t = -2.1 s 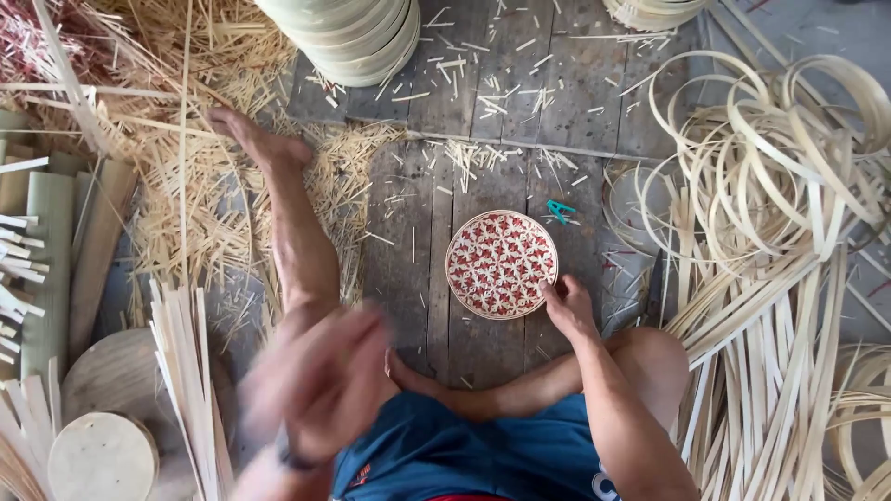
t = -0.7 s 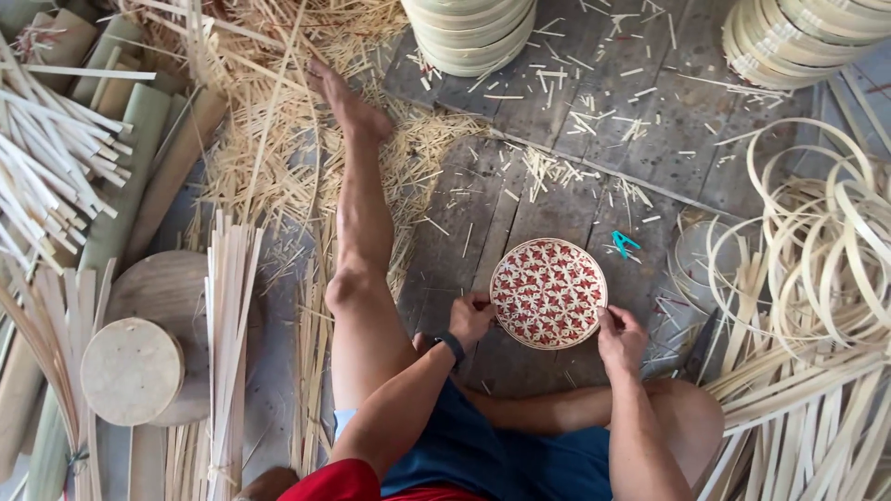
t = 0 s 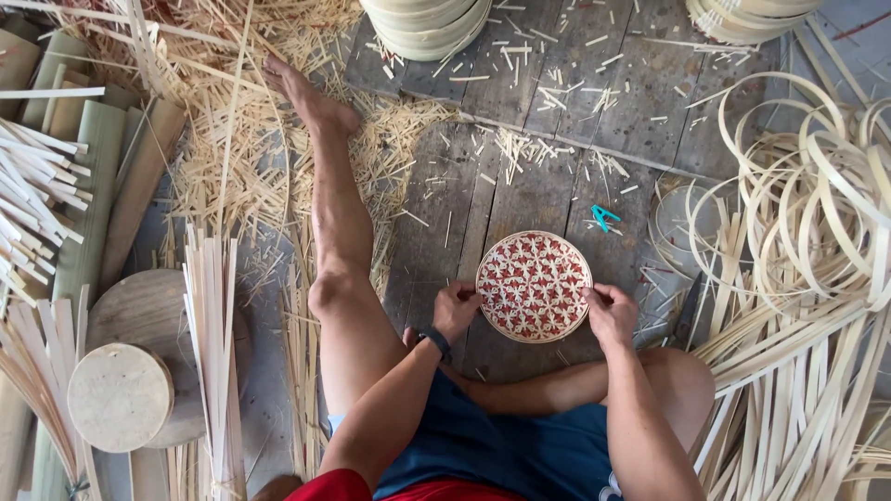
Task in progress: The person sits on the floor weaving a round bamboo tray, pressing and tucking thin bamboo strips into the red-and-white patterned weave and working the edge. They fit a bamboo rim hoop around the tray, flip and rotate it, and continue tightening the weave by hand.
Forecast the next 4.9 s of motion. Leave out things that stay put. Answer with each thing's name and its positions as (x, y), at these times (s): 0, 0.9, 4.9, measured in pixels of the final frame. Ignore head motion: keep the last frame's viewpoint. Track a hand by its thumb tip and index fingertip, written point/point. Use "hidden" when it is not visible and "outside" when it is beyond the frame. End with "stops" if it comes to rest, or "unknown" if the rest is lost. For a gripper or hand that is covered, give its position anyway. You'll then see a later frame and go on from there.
left hand: (479, 295)/(476, 290) (461, 291)/(449, 272) unknown
right hand: (585, 289)/(592, 286) (583, 291)/(589, 290) (597, 300)/(604, 298)

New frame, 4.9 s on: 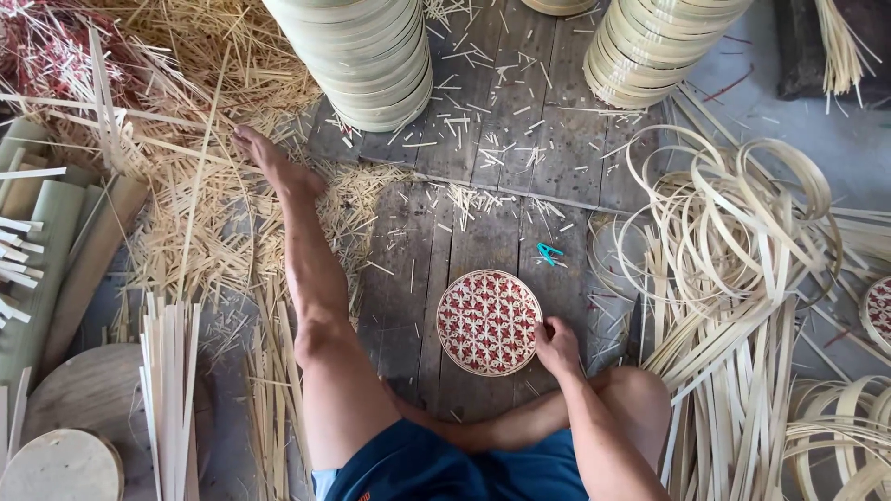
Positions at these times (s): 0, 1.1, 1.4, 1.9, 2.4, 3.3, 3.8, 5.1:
red-and-white patterned woven tray: (489, 323) (503, 302) (505, 298) (505, 298) (508, 289) (504, 299) stops
right hand: (537, 322)/(544, 320) (550, 308)/(554, 308) (552, 302)/(553, 303) (552, 307)/(555, 311) (548, 280)/(555, 268) (525, 257)/(521, 251) (510, 248)/(521, 250) (556, 300)/(568, 294)

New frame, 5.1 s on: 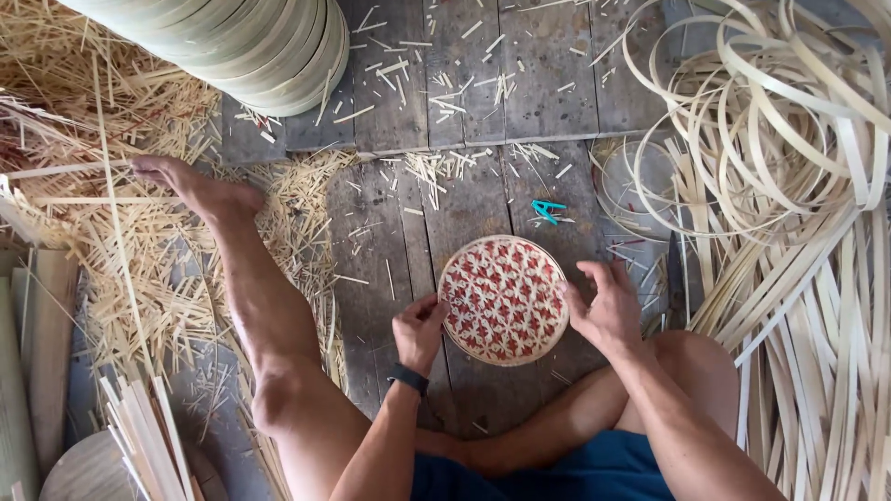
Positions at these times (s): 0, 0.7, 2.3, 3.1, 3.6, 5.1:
red-and-white patterned woven tray: (504, 299) (499, 278) outside hidden hidden hidden
plain woven bamboo tray: hidden hidden hidden outside outside (500, 283)
bamboo rim hoop: hidden hidden hidden hidden (812, 181) (520, 275)
left hand: (444, 304)/(440, 297) (473, 343)/(469, 337) (430, 297)/(428, 286) (404, 282)/(402, 281) outside (429, 275)/(438, 261)
right hand: (561, 288)/(575, 276) (513, 349)/(515, 342) outside (859, 174)/(868, 165) (790, 283)/(791, 276) (561, 351)/(537, 343)

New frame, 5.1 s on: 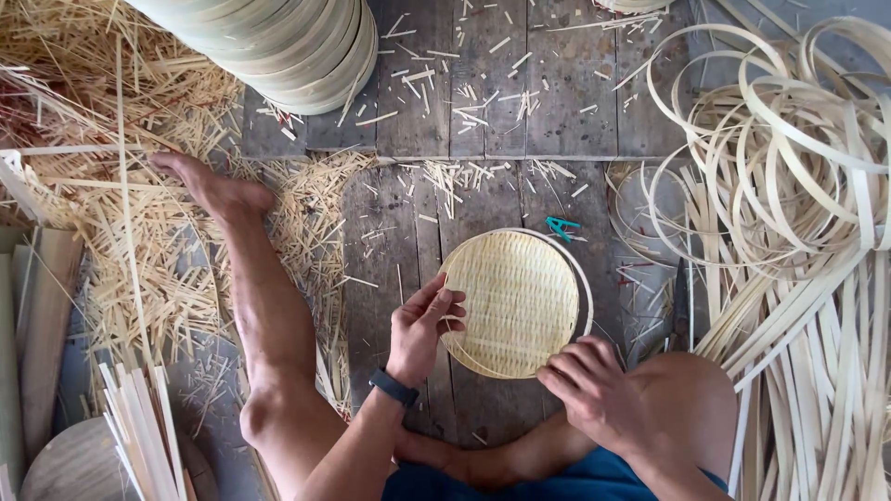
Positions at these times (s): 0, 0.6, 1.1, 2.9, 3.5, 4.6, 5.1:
red-and-white patterned woven tray: hidden hidden hidden outside (483, 280) (485, 293) (488, 282)
plain woven bamboo tray: (508, 303) (468, 237) outside outside hidden hidden hidden
bamboo rim hoop: (529, 298) (649, 273) (640, 265) (582, 276) (530, 279) (505, 329) (490, 287)
left hand: (438, 290)/(446, 276) (387, 242)/(387, 239) outside outside (495, 359)/(501, 338) (474, 261)/(479, 250) (470, 228)/(473, 212)
right hand: (565, 378)/(542, 368) (631, 351)/(632, 341) (628, 337)/(627, 330) (574, 345)/(577, 340) (572, 357)/(560, 342) (528, 260)/(518, 249) (532, 238)/(533, 234)

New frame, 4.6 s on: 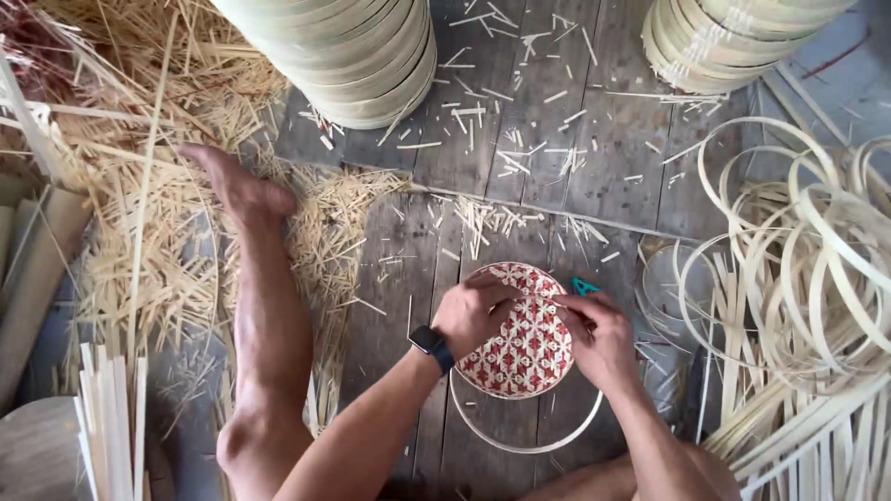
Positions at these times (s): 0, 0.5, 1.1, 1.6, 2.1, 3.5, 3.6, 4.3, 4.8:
red-and-white patterned woven tray: (512, 331) (511, 316) (513, 320) (510, 322) (515, 319) (505, 320) (507, 319) (502, 316) (513, 312)
bamboo rim hoop: (526, 373) (511, 322) (513, 323) (510, 326) (515, 321) (505, 321) (506, 320) (502, 318) (513, 313)
teal plastic clip: (583, 288) (583, 288) (591, 279) (528, 248) stops
left hand: (507, 297)/(514, 287) (501, 258)/(507, 243) (502, 261)/(507, 249) (501, 264)/(513, 251) (486, 378)/(487, 344) (478, 381)/(467, 368) (478, 381)/(470, 367) (474, 374)/(469, 363) (476, 370)/(478, 359)
right hand: (561, 308)/(554, 295) (563, 282)/(565, 279) (591, 298)/(594, 277) (563, 273)/(546, 258) (524, 407)/(525, 385) (531, 390)/(524, 385) (536, 388)/(526, 384) (519, 380)/(521, 376) (563, 379)/(549, 371)

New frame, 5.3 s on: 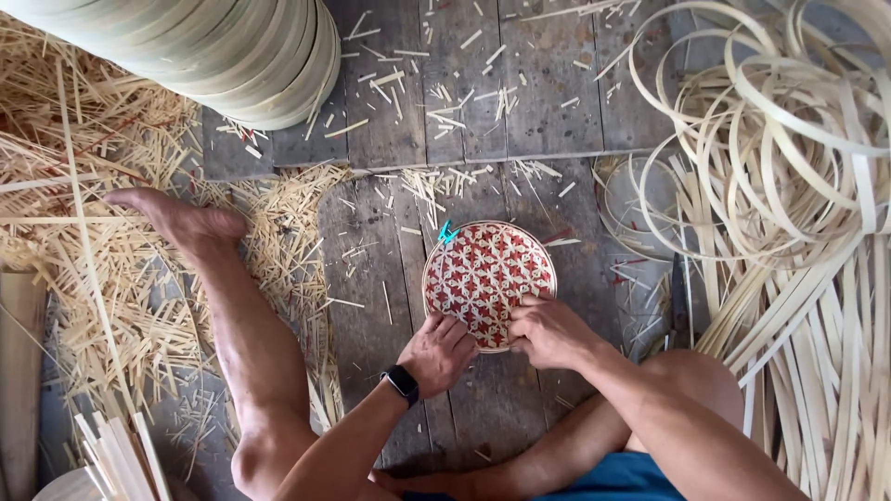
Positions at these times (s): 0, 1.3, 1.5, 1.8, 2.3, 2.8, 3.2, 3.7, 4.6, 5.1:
red-and-white patterned woven tray: (489, 285) (492, 306) (492, 293) (491, 298) (494, 283) (489, 283) (492, 284) (494, 285) (495, 295) (497, 281)
bamboo rim hoop: (489, 287) (492, 308) (492, 295) (491, 299) (494, 284) (489, 284) (492, 285) (495, 287) (496, 297) (497, 282)
teal plastic clip: (447, 234) (447, 234) (447, 234) (447, 234) (447, 234) (447, 234) (447, 234) (447, 234) (435, 253) (436, 252)
left hand: (474, 353)/(469, 344) (486, 373)/(469, 354) (485, 368)/(466, 349) (483, 366)/(468, 347) (486, 355)/(472, 332) (493, 354)/(474, 343) (492, 354)/(482, 347) (495, 357)/(482, 345) (489, 365)/(469, 351) (488, 358)/(487, 343)
right hand: (523, 347)/(527, 346) (483, 240)/(486, 235) (509, 224)/(511, 224) (528, 247)/(534, 242) (551, 264)/(564, 262) (519, 350)/(518, 344) (528, 342)/(524, 351) (524, 348)/(524, 348) (452, 246)/(455, 246) (497, 364)/(502, 338)

